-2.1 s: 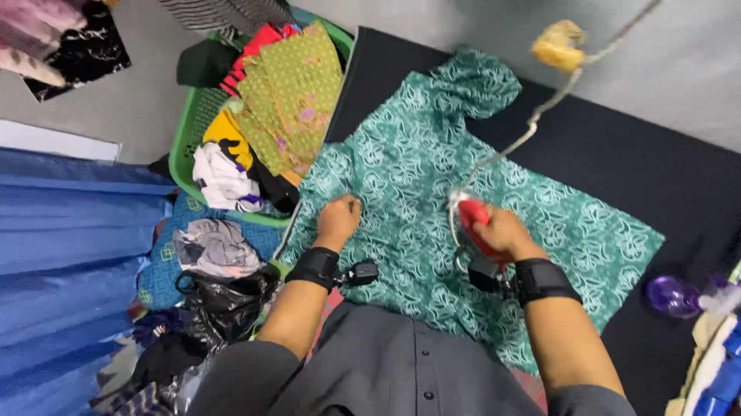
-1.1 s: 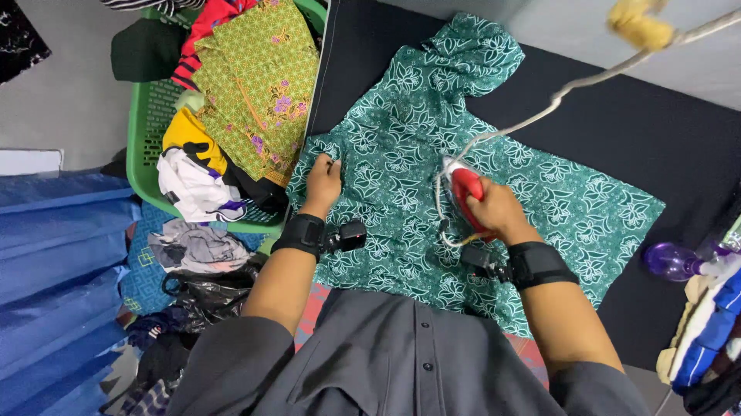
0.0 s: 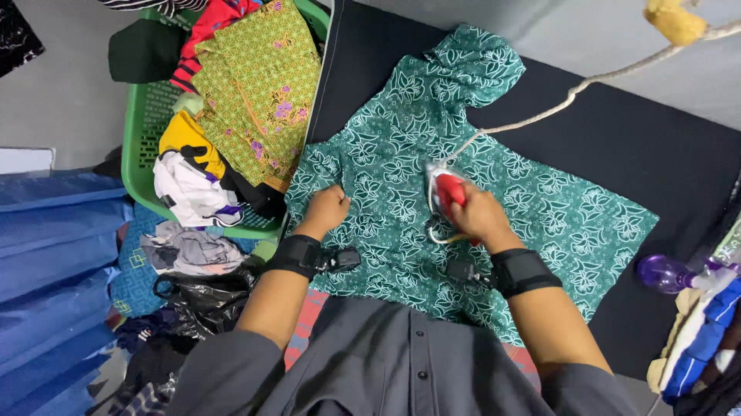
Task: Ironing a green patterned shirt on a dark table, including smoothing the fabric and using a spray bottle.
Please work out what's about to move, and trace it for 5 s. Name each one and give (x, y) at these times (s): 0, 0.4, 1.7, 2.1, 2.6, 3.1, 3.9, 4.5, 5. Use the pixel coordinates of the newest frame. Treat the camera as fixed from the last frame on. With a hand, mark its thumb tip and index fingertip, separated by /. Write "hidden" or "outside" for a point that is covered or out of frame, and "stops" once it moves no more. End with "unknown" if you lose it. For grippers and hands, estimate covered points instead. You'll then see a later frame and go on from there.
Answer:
red and white iron: (448, 194) (465, 194) (437, 165) (407, 153) (390, 170) (385, 174) (406, 159) (400, 169) (426, 198)
green patterned shirt: (452, 214) (455, 211) (460, 209) (465, 201) (462, 202) (458, 202) (464, 200) (472, 201) (468, 206)
left hand: (349, 198)/(340, 198) (363, 162)/(343, 165) (353, 138)/(338, 134) (333, 152)/(322, 148) (325, 176)/(314, 148) (316, 164)/(316, 157) (311, 165)/(312, 159) (334, 166)/(310, 150) (363, 183)/(356, 160)
right hand: (453, 204)/(457, 185) (471, 207)/(476, 182) (441, 181)/(444, 162) (411, 170)/(418, 157) (393, 181)/(389, 164) (388, 186)/(385, 174) (410, 173)/(418, 150) (408, 184)/(404, 165) (429, 211)/(436, 199)

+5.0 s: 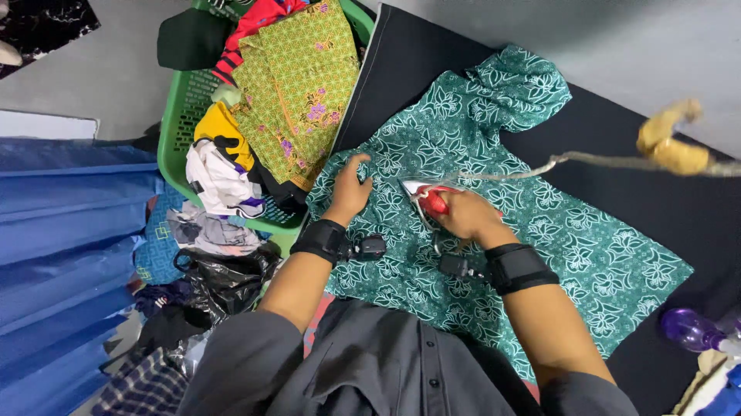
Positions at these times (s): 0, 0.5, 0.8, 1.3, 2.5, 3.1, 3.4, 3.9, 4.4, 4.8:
red and white iron: (433, 201) (442, 194) (443, 194) (426, 192) (395, 213) (440, 218) (429, 206) (409, 188) (436, 191) (435, 192)
green patterned shirt: (475, 214) (472, 208) (472, 206) (471, 207) (470, 216) (467, 207) (466, 205) (466, 202) (458, 197) (462, 196)
left hand: (372, 180)/(367, 158) (374, 186)/(362, 148) (377, 186)/(380, 167) (370, 188)/(343, 148) (364, 249)/(352, 220) (360, 231)/(360, 223) (361, 207)/(351, 204) (361, 202)/(356, 186) (378, 176)/(354, 167) (370, 177)/(351, 168)
right hand: (434, 214)/(442, 204) (445, 213)/(451, 199) (447, 211)/(449, 194) (431, 210)/(436, 198) (403, 226)/(406, 210) (451, 237)/(452, 225) (433, 220)/(435, 201) (415, 203)/(421, 192) (443, 204)/(444, 191) (438, 210)/(436, 195)

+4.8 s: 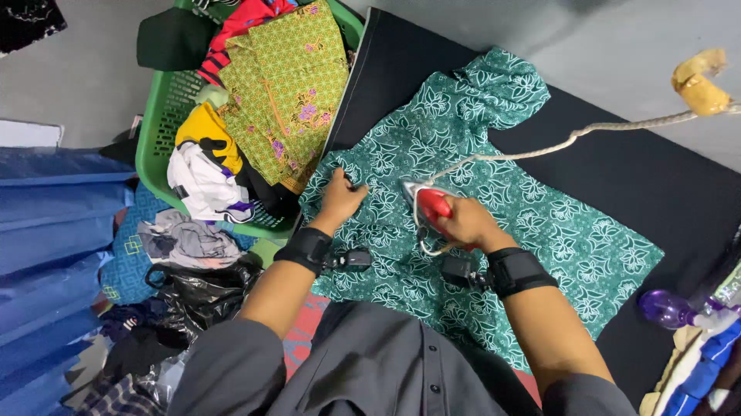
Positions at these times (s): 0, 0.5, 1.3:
red and white iron: (433, 205) (404, 203) (390, 202)
green patterned shirt: (457, 208) (463, 217) (467, 220)
left hand: (366, 188)/(347, 179) (353, 179)/(343, 191) (343, 175)/(335, 189)
right hand: (437, 222)/(434, 208) (412, 224)/(414, 210) (401, 219)/(402, 206)

